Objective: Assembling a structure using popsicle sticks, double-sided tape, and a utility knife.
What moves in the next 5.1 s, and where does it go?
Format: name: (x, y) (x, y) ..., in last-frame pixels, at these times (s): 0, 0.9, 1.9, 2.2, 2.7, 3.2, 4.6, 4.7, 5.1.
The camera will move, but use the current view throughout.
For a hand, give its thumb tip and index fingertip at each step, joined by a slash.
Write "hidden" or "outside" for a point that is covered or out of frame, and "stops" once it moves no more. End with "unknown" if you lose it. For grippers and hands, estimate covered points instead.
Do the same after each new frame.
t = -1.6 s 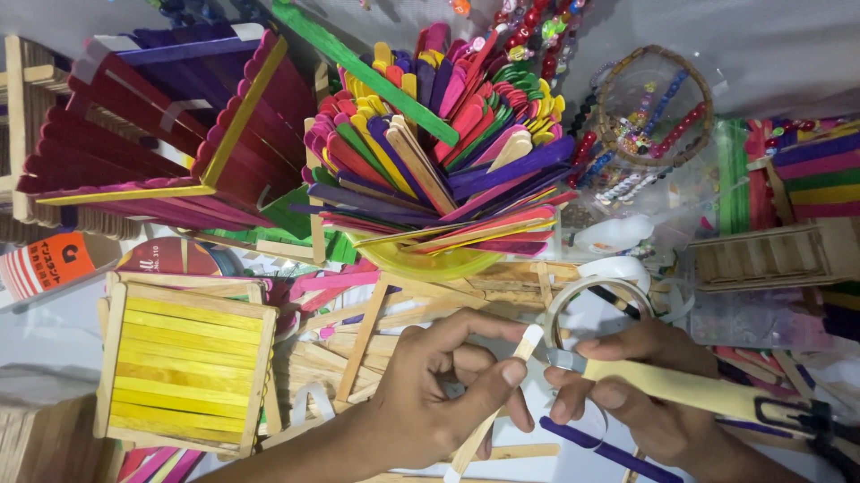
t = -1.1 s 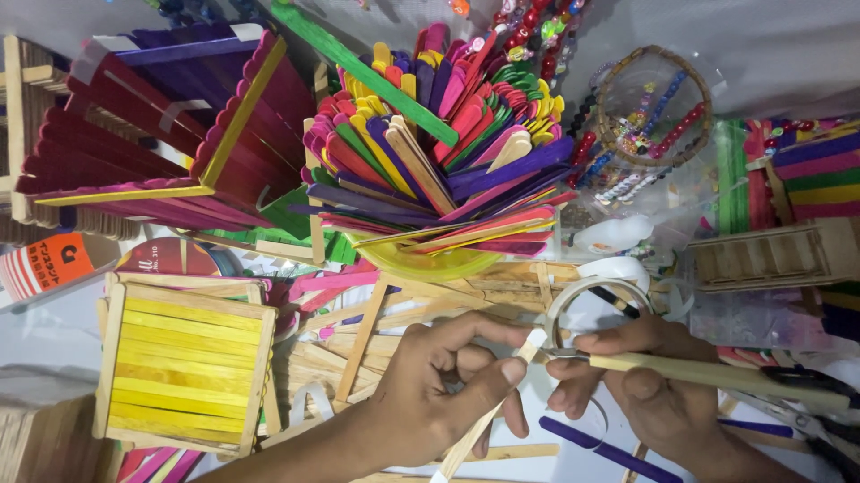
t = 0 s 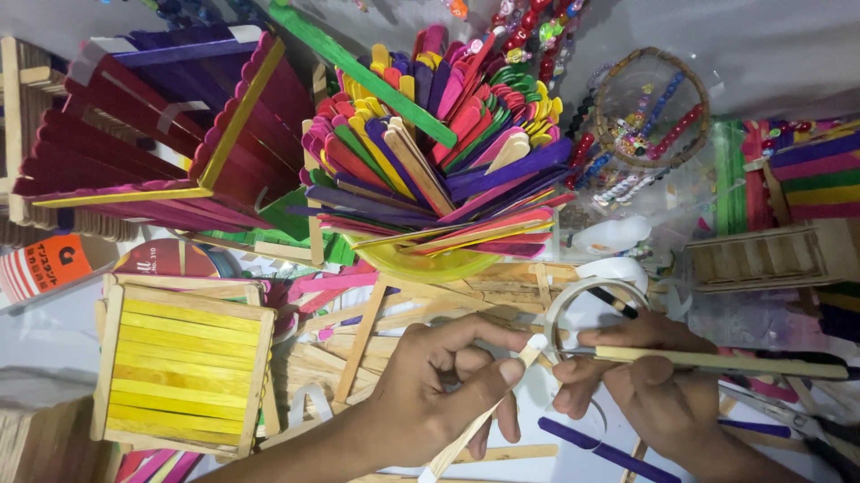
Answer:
plain popsicle stick with taped ends: (484, 409) (485, 420) (484, 385) (479, 353) (525, 433) (516, 400) (506, 407) stops
pale yellow utility knife: (701, 361) (619, 435) (639, 425) (633, 420) (657, 425) (644, 458) (646, 443) stops
left hand: (516, 370)/(531, 356) (529, 390)/(528, 386) (488, 359)/(485, 349) (460, 341)/(432, 324) (558, 420)/(564, 363) (520, 377)/(538, 338) (527, 383)/(548, 379) (526, 385)/(550, 370) (527, 389)/(545, 377)
right hand: (646, 369)/(591, 334) (550, 402)/(551, 376) (582, 393)/(568, 373) (537, 421)/(571, 385) (570, 390)/(589, 382) (571, 427)/(555, 390) (585, 425)/(575, 378) (577, 429)/(576, 379) (578, 430)/(578, 382)

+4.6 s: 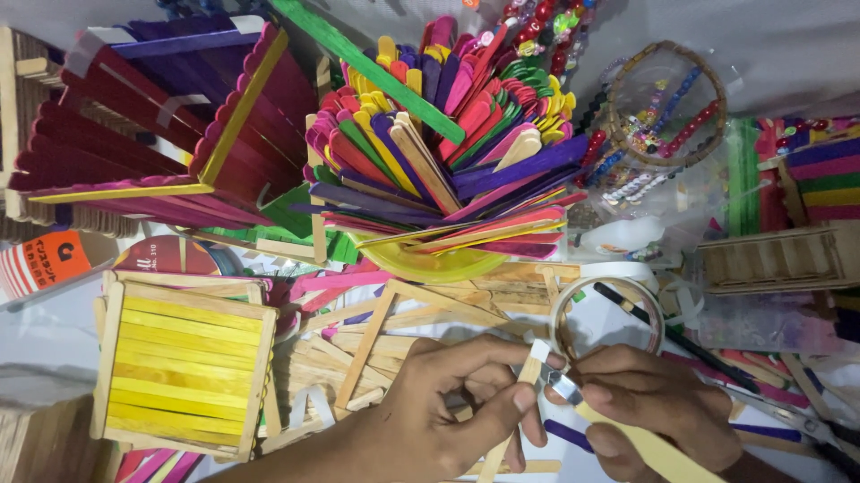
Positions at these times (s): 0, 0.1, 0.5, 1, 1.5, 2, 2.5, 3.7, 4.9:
plain popsicle stick with taped ends: (513, 413) (513, 412) (516, 415) (511, 409) (513, 411) (509, 417) (498, 426) (499, 474) hidden
pale yellow utility knife: (658, 452) (656, 453) (658, 457) (660, 450) (677, 435) (680, 423) (648, 437) (609, 446) (574, 449)
left hand: (535, 388)/(556, 385) (534, 391)/(559, 375) (535, 395)/(554, 382) (536, 389)/(556, 366) (536, 392)/(557, 379) (533, 391)/(563, 376) (538, 407)/(543, 412) (525, 427)/(525, 423) (409, 334)/(448, 299)
right hand: (595, 432)/(585, 384) (586, 436)/(586, 385) (587, 436)/(588, 388) (600, 421)/(585, 373) (628, 428)/(610, 366) (637, 406)/(617, 352) (565, 393)/(563, 379) (563, 378)/(516, 357) (599, 400)/(544, 366)

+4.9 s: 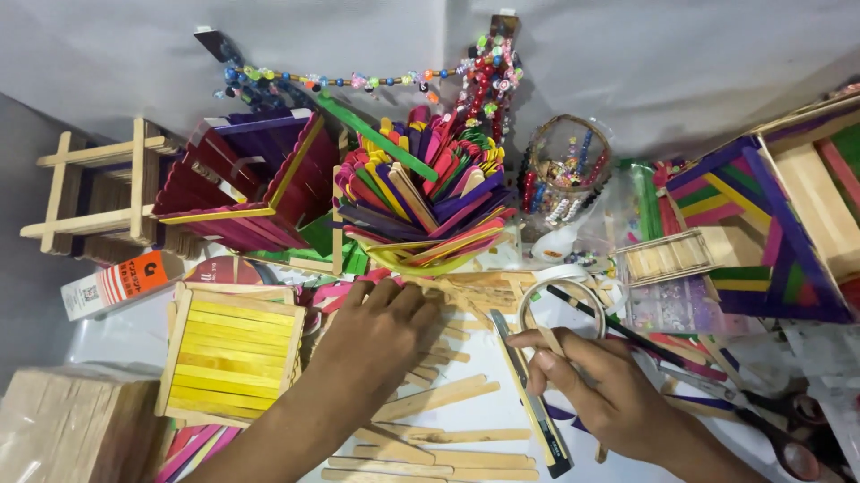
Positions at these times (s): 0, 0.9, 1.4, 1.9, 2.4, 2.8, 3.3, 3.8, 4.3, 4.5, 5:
plain popsicle stick with taped ends: hidden (659, 310) (661, 304) (569, 318) (643, 307) (585, 309) (558, 338) (568, 347) (590, 364) (578, 387) (569, 386)
plain popsicle stick frame: hidden (495, 374) (504, 397) (466, 400) (447, 316) (455, 374) (480, 405) (493, 409) (512, 398) (517, 397) (518, 404)
left hand: (409, 331)/(439, 300) (428, 306)/(448, 285) (465, 348)/(492, 320) (482, 328)/(492, 347) (475, 400)/(504, 369) (498, 401)/(533, 405) (532, 447)/(545, 456) (518, 371)/(507, 346) (485, 366)/(516, 344) (504, 353)/(526, 344) (501, 361)/(527, 338)
right hand: (546, 356)/(511, 341) (639, 312)/(600, 329) (667, 301)/(645, 359) (567, 340)/(537, 335) (627, 312)/(594, 305) (557, 330)/(546, 310) (521, 364)/(516, 348) (530, 368)/(529, 372) (578, 347)/(546, 365) (561, 376)/(550, 377) (559, 376)/(544, 358)

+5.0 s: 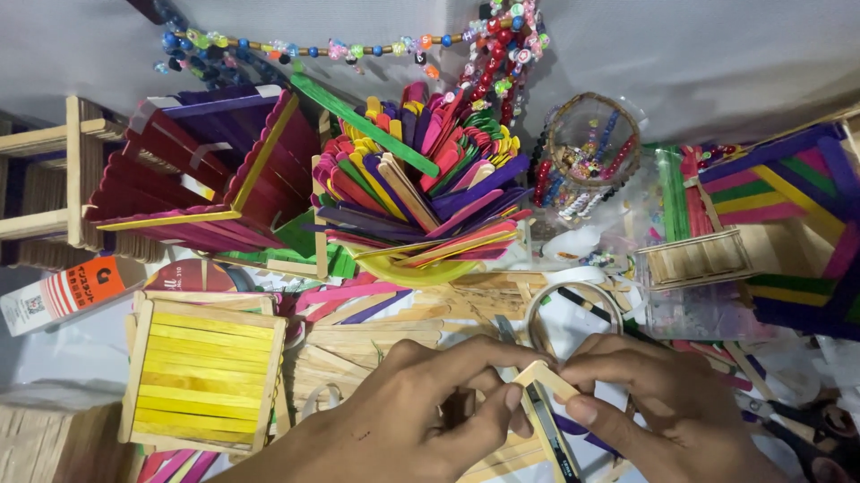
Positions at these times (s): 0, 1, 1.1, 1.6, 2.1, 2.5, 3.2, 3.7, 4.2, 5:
plain popsicle stick with taped ends: (585, 409) (583, 408) (583, 408) (584, 411) (577, 427) (539, 353) (538, 309) (493, 357) (487, 370) (495, 393)
plain popsicle stick frame: (531, 443) (530, 441) (529, 441) (530, 444) (526, 454) (516, 410) (530, 366) (516, 419) (511, 424) (511, 441)
left hand: (511, 395)/(541, 364) (508, 386)/(543, 374) (512, 384)/(548, 375) (513, 385)/(545, 376) (525, 394)/(525, 393) (478, 351)/(484, 327) (441, 330)/(452, 306) (499, 361)/(516, 350) (505, 369)/(525, 339) (509, 391)/(540, 370)
right hand: (573, 397)/(555, 374) (568, 397)/(550, 372) (566, 398)/(551, 377) (564, 398)/(553, 379) (551, 411)/(543, 387) (565, 419)/(558, 336) (623, 352)/(602, 337) (560, 383)/(536, 365) (557, 388)/(537, 350) (562, 379)/(554, 393)

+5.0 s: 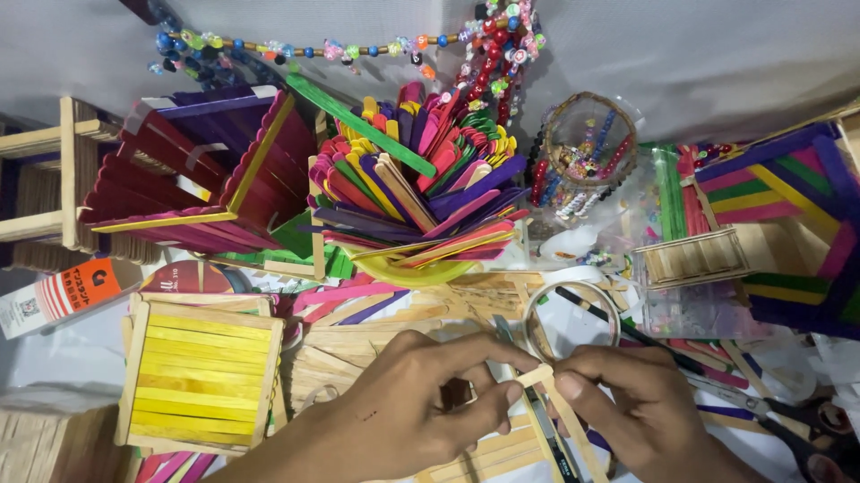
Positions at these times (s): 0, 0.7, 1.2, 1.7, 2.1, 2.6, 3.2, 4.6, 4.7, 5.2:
plain popsicle stick with taped ends: (494, 392) (491, 409) (511, 368) (525, 347) (526, 347) (508, 378) (497, 390) (515, 355) (519, 359) (455, 439)
plain popsicle stick frame: (511, 440) (505, 447) (503, 433) (525, 410) (525, 407) (518, 424) (527, 430) (485, 414) (489, 418) (495, 452)
left hand: (508, 390)/(539, 369) (522, 406)/(511, 408) (494, 390)/(495, 365) (454, 363)/(438, 403) (457, 366)/(422, 402) (472, 387)/(477, 397) (487, 399)/(489, 393) (445, 334)/(443, 362) (441, 343)/(442, 368) (511, 400)/(499, 406)
right hand: (561, 377)/(553, 391) (541, 392)/(554, 408) (587, 366)/(570, 389) (621, 329)/(598, 344) (603, 321)/(588, 337) (574, 351)/(555, 351) (558, 358)/(544, 346) (595, 367)/(590, 369) (613, 362)/(596, 365) (588, 299)/(581, 280)

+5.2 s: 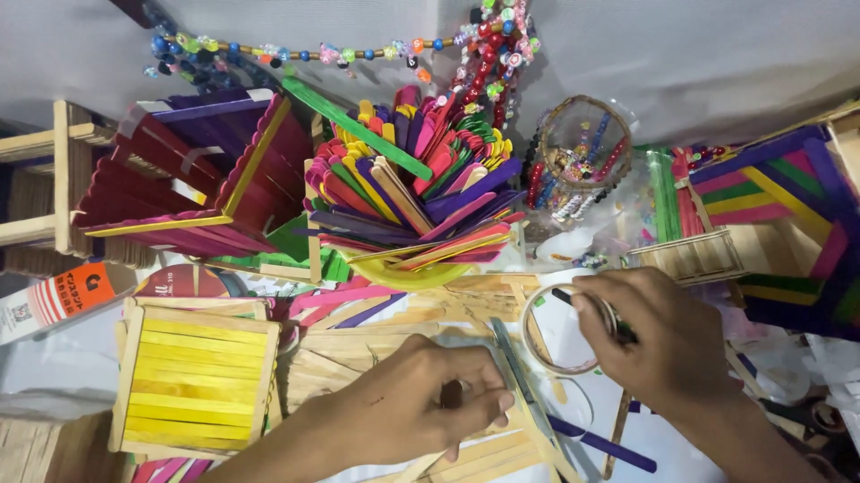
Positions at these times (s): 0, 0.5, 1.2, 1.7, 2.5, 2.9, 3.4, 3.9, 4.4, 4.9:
plain popsicle stick with taped ends: (450, 443) (438, 412) (430, 412) (418, 415) (371, 435) hidden hidden hidden hidden hidden
plain popsicle stick frame: (490, 456) (460, 453) (462, 453) (454, 455) (445, 447) (427, 439) (451, 409) (466, 386) (505, 408) (498, 401)
roll of white double-sided tape: (568, 327) (566, 338) (540, 345) (510, 365) (511, 350) (520, 335) (559, 370) (563, 392) (569, 422) (568, 414)
left hand: (507, 403)/(494, 409) (497, 386)/(494, 401) (493, 375)/(493, 366) (485, 362)/(477, 387) (429, 356)/(436, 363) (421, 361)/(425, 366) (432, 366)/(444, 339) (423, 368)/(425, 346) (447, 409)/(469, 369) (452, 404)/(474, 365)
right hand: (583, 301)/(575, 282) (594, 307)/(582, 279) (566, 317)/(566, 299) (556, 342)/(537, 333) (535, 403)/(494, 327) (529, 405)/(511, 368) (594, 404)/(557, 417) (565, 464)/(557, 471) (489, 389)/(496, 410) (488, 369)/(497, 395)

